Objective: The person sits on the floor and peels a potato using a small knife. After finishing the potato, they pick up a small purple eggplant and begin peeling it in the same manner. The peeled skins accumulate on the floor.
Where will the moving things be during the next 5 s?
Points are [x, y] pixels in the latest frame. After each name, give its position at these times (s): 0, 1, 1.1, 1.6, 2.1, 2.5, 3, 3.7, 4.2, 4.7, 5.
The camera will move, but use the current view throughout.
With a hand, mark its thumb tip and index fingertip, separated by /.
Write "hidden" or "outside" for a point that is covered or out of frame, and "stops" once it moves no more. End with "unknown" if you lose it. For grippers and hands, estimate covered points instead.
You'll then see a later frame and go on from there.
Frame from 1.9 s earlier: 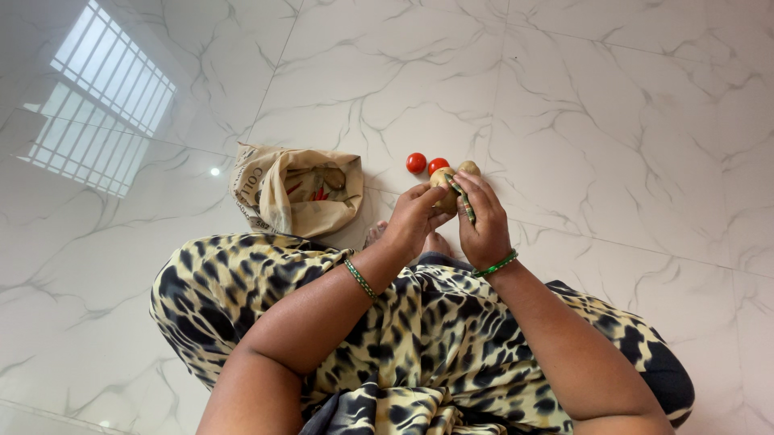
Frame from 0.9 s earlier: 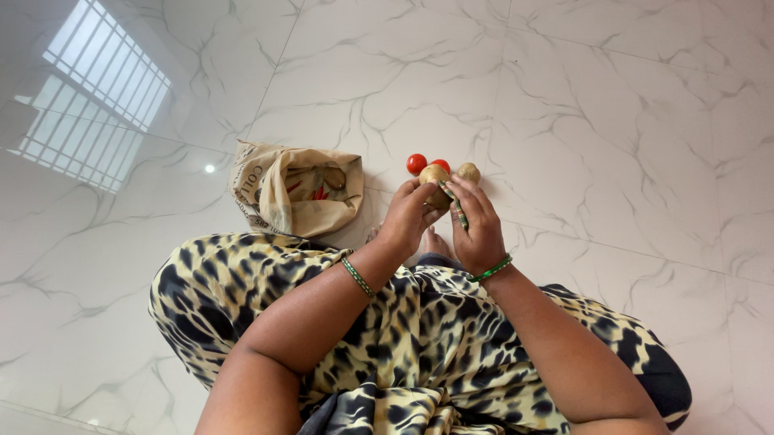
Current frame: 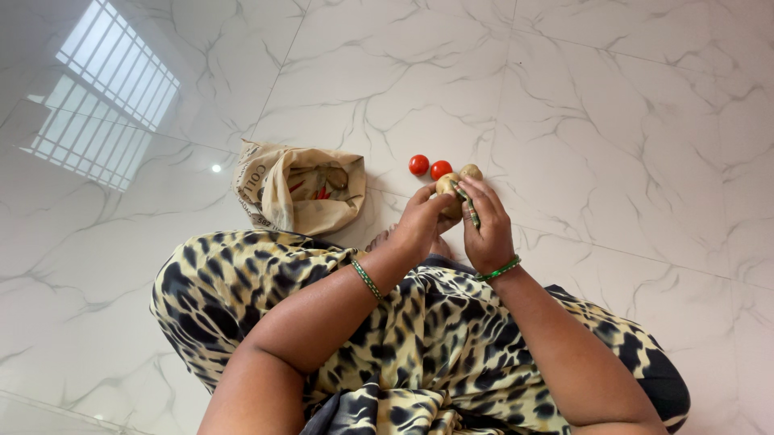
oblong potato: [449, 193] [454, 199] [454, 200] [452, 200] [431, 176] [433, 176] [447, 194] [456, 198] [431, 177] [450, 194] [436, 175]
left hand: [448, 193]/[450, 184] [456, 199]/[454, 190] [457, 199]/[455, 192] [454, 198]/[453, 189] [425, 177]/[429, 170] [427, 176]/[429, 169] [446, 191]/[447, 184] [452, 194]/[450, 186] [427, 175]/[432, 170] [452, 192]/[456, 181] [429, 176]/[432, 168]
right hand: [466, 201]/[460, 183] [468, 194]/[462, 176] [469, 194]/[463, 176] [466, 196]/[461, 177] [452, 207]/[446, 186] [455, 206]/[449, 185] [463, 199]/[457, 180] [480, 195]/[473, 174] [457, 204]/[449, 184] [468, 196]/[463, 176] [458, 205]/[451, 183]

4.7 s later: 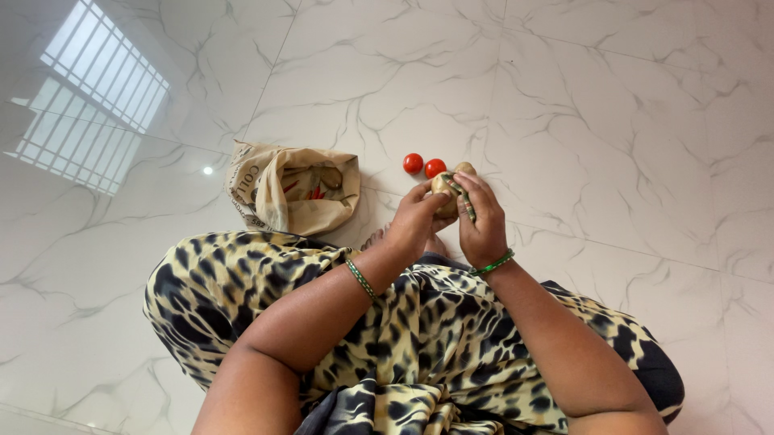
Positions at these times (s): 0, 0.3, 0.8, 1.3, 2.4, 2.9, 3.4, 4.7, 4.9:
oblong potato: [444, 195] [429, 176] [438, 185] [441, 185] [442, 183] [449, 192] [440, 184] stops
left hand: [446, 192]/[449, 181] [422, 177]/[425, 169] [431, 183]/[427, 169] [436, 183]/[438, 169] [435, 178]/[443, 170] [443, 190]/[449, 178] [433, 182]/[439, 172] [434, 183]/[443, 175] [439, 187]/[449, 180]

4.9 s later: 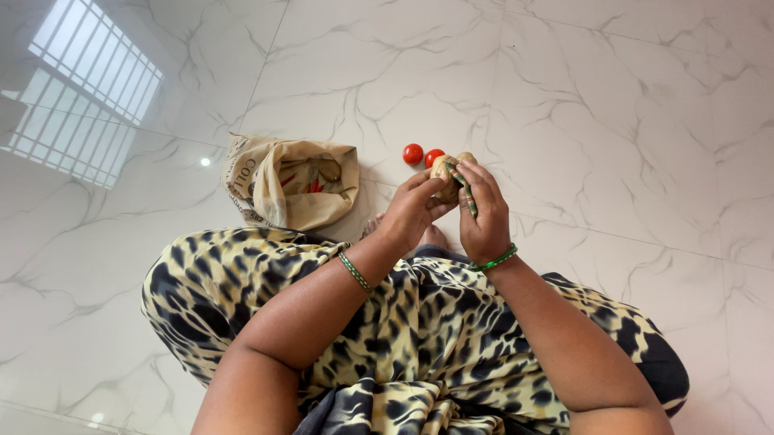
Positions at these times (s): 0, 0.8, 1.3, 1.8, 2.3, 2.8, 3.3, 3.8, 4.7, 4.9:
oblong potato: [444, 178] [433, 167] [446, 175] [451, 181] [446, 178] [435, 168] [434, 169] [440, 173] [429, 166] [435, 170]
green striped cloth: [466, 187] [454, 196] [466, 188] [472, 184] [468, 189] [455, 197] [455, 198] [460, 191] [450, 199] [456, 196]
left hand: [439, 178]/[449, 170] [424, 168]/[435, 168] [437, 175]/[447, 171] [443, 179]/[453, 176] [438, 178]/[448, 174] [426, 170]/[437, 168] [429, 170]/[440, 169] [434, 174]/[446, 171] [423, 168]/[432, 162] [430, 173]/[440, 168]
right hand: [465, 188]/[458, 165] [452, 197]/[445, 175] [464, 188]/[459, 166] [470, 186]/[465, 164] [465, 189]/[460, 167] [455, 198]/[449, 174] [454, 199]/[447, 176] [459, 193]/[452, 171] [449, 202]/[443, 177] [454, 195]/[448, 173]

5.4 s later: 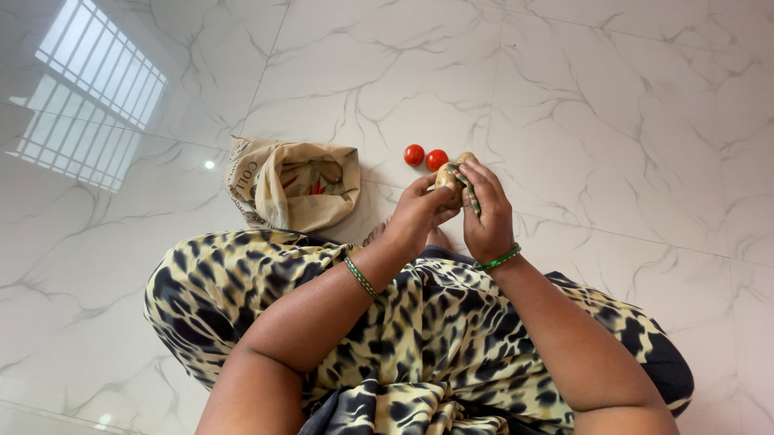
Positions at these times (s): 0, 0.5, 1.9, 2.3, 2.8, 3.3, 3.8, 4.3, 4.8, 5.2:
oblong potato: [449, 185] [445, 181] [455, 188] [432, 172] [438, 184] [445, 191] [468, 172] hidden hidden hidden
green striped cloth: [469, 187] [466, 191] [478, 181] [456, 199] [468, 191] [469, 188] [479, 157] [518, 149] [490, 165] [502, 146]
left hand: [447, 186]/[451, 174] [440, 180]/[449, 171] [451, 190]/[454, 179] [426, 174]/[430, 168] [436, 184]/[432, 179] [448, 196]/[436, 183] [424, 164]/[418, 149] [306, 154]/[303, 159] [331, 182]/[314, 167] [318, 187]/[286, 171]
right hand: [468, 188]/[463, 166] [465, 189]/[460, 167] [474, 182]/[470, 162] [456, 201]/[449, 180] [462, 189]/[454, 173] [460, 185]/[455, 170] [467, 164]/[467, 150] [502, 152]/[509, 144] [484, 150]/[492, 144] [502, 145]/[503, 138]

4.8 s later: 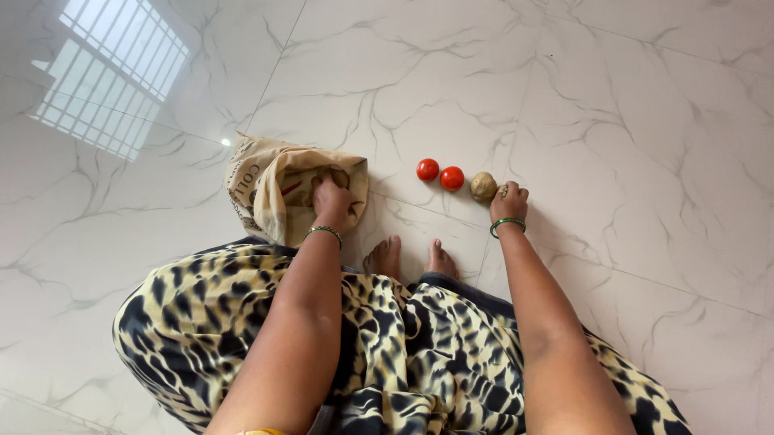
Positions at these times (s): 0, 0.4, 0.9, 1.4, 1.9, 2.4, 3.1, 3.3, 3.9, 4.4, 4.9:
green striped cloth: [504, 191] [519, 173] [495, 171] [480, 167] [466, 152] [470, 168] [504, 248] [491, 256] [489, 251] [510, 245] [517, 238]
small purple eggplant: hidden hidden hidden hidden [341, 169] [450, 170] [482, 234] [473, 224] [472, 215] [486, 228] [490, 229]
left hand: [345, 191]/[330, 174] [332, 194]/[302, 176] [339, 195]/[314, 184] [345, 208]/[328, 207] [350, 158]/[343, 164] [451, 145]/[459, 152] [493, 235]/[492, 218] [479, 227]/[476, 207] [471, 219]/[471, 201] [485, 233]/[486, 208] [487, 232]/[488, 209]
right hand: [499, 176]/[508, 170] [518, 172]/[520, 165] [496, 175]/[496, 164] [480, 170]/[480, 159] [468, 151]/[465, 144] [466, 167]/[461, 146] [501, 245]/[500, 218] [492, 259]/[490, 226] [490, 247]/[485, 229] [510, 241]/[504, 222] [513, 228]/[509, 216]

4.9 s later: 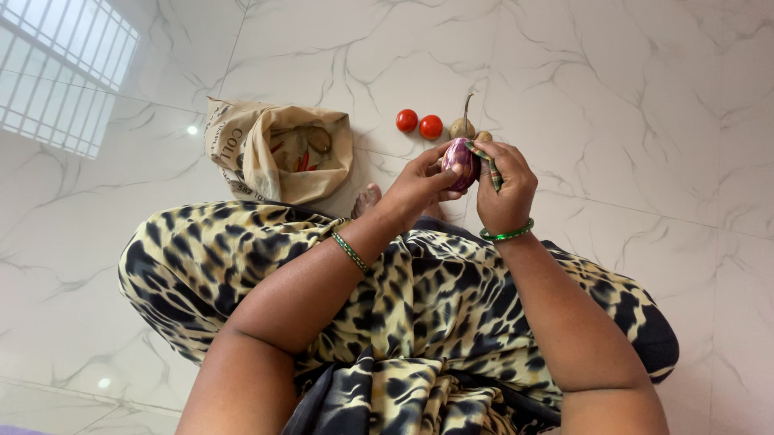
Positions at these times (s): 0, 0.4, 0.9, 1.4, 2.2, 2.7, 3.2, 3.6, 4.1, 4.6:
green striped cloth: [489, 164] [469, 180] [488, 169] [465, 186] [496, 170] [470, 186] [490, 173] [472, 183] [483, 176] [468, 184]
small purple eggplant: [461, 163] [445, 144] [465, 167] [442, 143] [463, 169] [446, 148] [464, 167] [445, 152] [459, 169] [442, 148]
left hand: [458, 165]/[458, 144] [442, 150]/[442, 131] [464, 173]/[461, 144] [440, 151]/[438, 129] [464, 178]/[463, 145] [444, 159]/[440, 130] [463, 178]/[460, 142] [447, 161]/[441, 138] [464, 177]/[458, 153] [441, 153]/[444, 136]
right hand: [484, 155]/[478, 140] [472, 173]/[462, 155] [490, 163]/[480, 145] [467, 178]/[455, 159] [489, 160]/[485, 147] [469, 176]/[461, 159] [486, 164]/[480, 149] [470, 175]/[463, 158] [481, 170]/[475, 152] [469, 177]/[460, 160]

